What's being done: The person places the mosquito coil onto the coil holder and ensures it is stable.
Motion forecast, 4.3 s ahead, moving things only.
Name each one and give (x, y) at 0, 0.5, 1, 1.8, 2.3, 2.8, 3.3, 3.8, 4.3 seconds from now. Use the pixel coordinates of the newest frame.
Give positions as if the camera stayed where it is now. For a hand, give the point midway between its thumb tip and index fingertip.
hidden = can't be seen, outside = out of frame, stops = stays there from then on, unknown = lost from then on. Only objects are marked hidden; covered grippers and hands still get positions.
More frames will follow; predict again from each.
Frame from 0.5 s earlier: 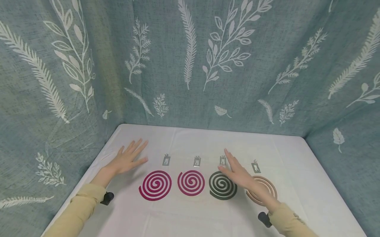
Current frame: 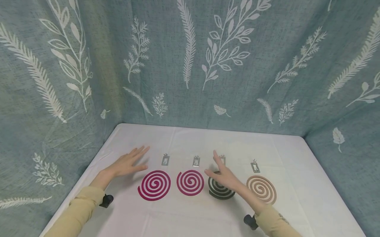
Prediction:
left hand: (142, 155) (143, 162) (144, 164) (141, 174) stops
right hand: (202, 159) (190, 166) (175, 171) (165, 181) (164, 182) (163, 184) (162, 184) (162, 181) (162, 179)

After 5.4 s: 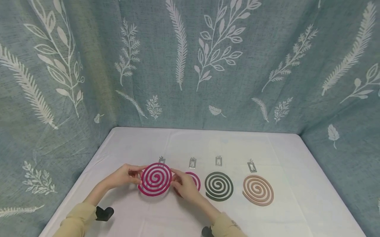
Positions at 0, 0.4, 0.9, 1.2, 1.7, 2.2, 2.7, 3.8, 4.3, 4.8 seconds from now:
large magenta mosquito coil: (156, 179) (157, 173) (158, 160) (159, 156) (160, 151) (161, 150) (162, 153) (161, 157) stops
left hand: (140, 173) (140, 167) (139, 156) (140, 154) (141, 149) (142, 148) (144, 152) (144, 156) stops
right hand: (163, 174) (167, 168) (168, 160) (169, 157) (169, 154) (169, 153) (169, 156) (168, 159) stops

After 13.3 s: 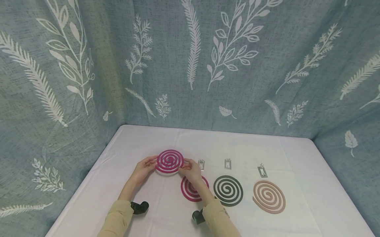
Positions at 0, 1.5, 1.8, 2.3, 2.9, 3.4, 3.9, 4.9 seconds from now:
left hand: (152, 159) (151, 158) (151, 158) (150, 158) (150, 157) (150, 157) (145, 154) (164, 149)
right hand: (174, 163) (174, 162) (174, 162) (173, 162) (175, 161) (177, 159) (179, 158) (198, 164)

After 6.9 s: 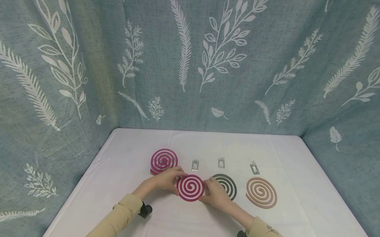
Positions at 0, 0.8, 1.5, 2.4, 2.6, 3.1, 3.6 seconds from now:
smaller magenta mosquito coil: (191, 188) (191, 187) (191, 186) (191, 174) (192, 168) (195, 154) (197, 143)
left hand: (177, 183) (178, 182) (178, 183) (177, 173) (176, 167) (179, 152) (178, 144)
right hand: (192, 189) (192, 186) (192, 186) (195, 173) (196, 168) (200, 153) (203, 143)

